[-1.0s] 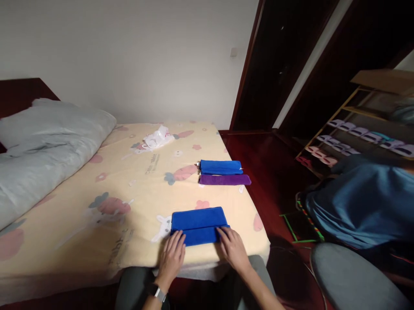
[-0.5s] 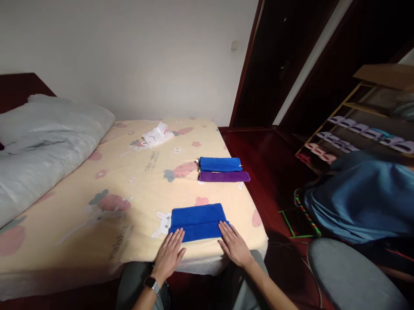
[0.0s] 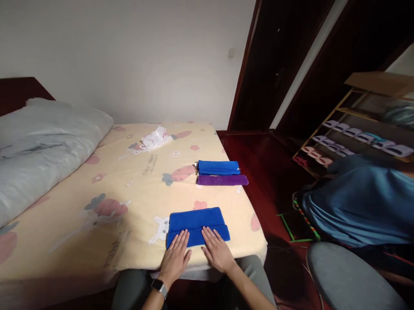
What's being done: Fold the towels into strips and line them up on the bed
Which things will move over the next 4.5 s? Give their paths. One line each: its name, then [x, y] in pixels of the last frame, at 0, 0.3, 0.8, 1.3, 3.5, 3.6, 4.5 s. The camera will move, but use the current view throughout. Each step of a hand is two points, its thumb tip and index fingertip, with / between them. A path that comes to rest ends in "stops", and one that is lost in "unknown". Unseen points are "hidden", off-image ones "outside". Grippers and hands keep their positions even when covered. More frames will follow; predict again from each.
bright blue towel: [197, 226] [196, 227] [197, 226] [200, 233] [200, 221] [200, 224] [222, 181]
left hand: [190, 250]/[191, 233] [177, 251]/[179, 234] [167, 244]/[173, 233] [168, 242]/[171, 233] [177, 230]/[177, 220] [177, 232]/[177, 222] [201, 177]/[200, 183]
right hand: [205, 247]/[201, 231] [223, 243]/[216, 228] [228, 236]/[220, 225] [230, 238]/[226, 233] [224, 226]/[222, 216] [225, 229]/[222, 218] [242, 177]/[242, 181]

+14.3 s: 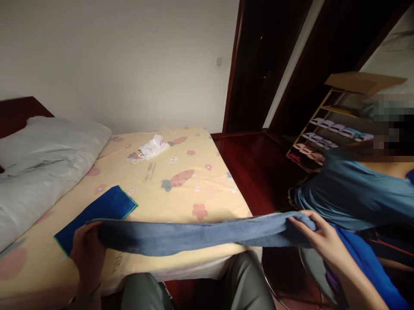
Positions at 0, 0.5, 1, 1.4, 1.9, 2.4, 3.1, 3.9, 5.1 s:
gray-blue towel with white lettering: [204, 236] [205, 242] [195, 222] [195, 221] [193, 221] [192, 221] [193, 225] stops
left hand: [95, 230]/[100, 226] [112, 205]/[112, 203] [147, 213]/[142, 209] [134, 242]/[132, 240] [133, 251]/[136, 249] [131, 252]/[133, 251] [139, 214]/[137, 215] [145, 201]/[142, 203] [162, 217]/[155, 209]
right hand: [291, 221]/[295, 219] [275, 200]/[279, 197] [238, 195]/[240, 193] [251, 217]/[252, 216] [252, 220]/[255, 222] [253, 219]/[255, 218] [243, 193]/[242, 196] [240, 187]/[241, 189] [225, 200]/[227, 192]

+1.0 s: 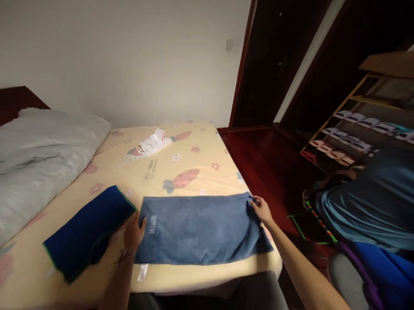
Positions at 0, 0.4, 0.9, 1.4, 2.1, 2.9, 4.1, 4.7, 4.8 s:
left hand: [145, 220]/[140, 214] [129, 254]/[128, 250] [129, 263]/[132, 261] [126, 267]/[128, 265] [135, 221]/[134, 221] [143, 205]/[140, 206] [162, 224]/[154, 214] [154, 245]/[148, 233] [154, 245]/[148, 233]
right hand: [252, 201]/[253, 199] [268, 230]/[268, 227] [269, 232]/[271, 233] [270, 231]/[272, 230] [257, 199]/[255, 201] [252, 191]/[253, 193] [235, 206]/[237, 196] [182, 215]/[182, 205] [194, 209]/[195, 199]

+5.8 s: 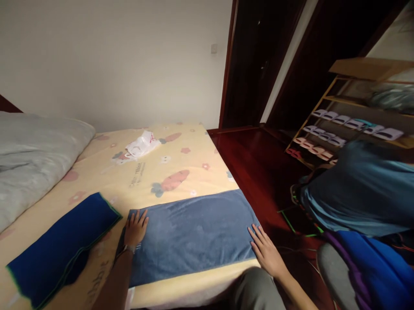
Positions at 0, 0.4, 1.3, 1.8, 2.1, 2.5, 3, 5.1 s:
left hand: [146, 219]/[145, 211] [135, 218]/[133, 213] [110, 290]/[107, 283] [109, 296]/[112, 289] [105, 297]/[110, 288] [111, 292]/[111, 287] [113, 295]/[113, 285] unknown
right hand: [251, 244]/[248, 229] [254, 243]/[250, 229] [273, 248]/[270, 248] [275, 252]/[274, 251] [277, 254]/[275, 252] [278, 251]/[274, 248] [267, 240]/[265, 241] [243, 187]/[239, 185]

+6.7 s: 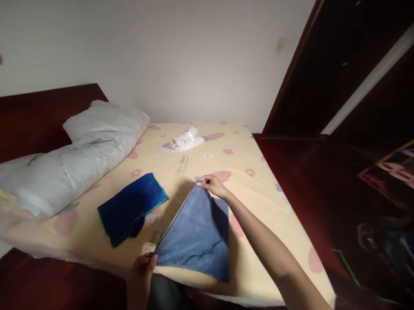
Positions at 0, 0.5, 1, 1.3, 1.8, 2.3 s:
gray-blue towel with white lettering: [199, 237] [267, 271] [287, 292] [237, 223] [233, 225] [235, 232]
left hand: [156, 255]/[152, 263] [165, 249]/[152, 248] [192, 230]/[181, 224] [208, 181]/[205, 180] [203, 253]/[200, 259] [202, 257]/[197, 264]
right hand: [196, 185]/[197, 185] [375, 236]/[371, 228] [394, 273]/[396, 271] [269, 184]/[269, 184] [278, 267]/[277, 272] [283, 275]/[286, 284]

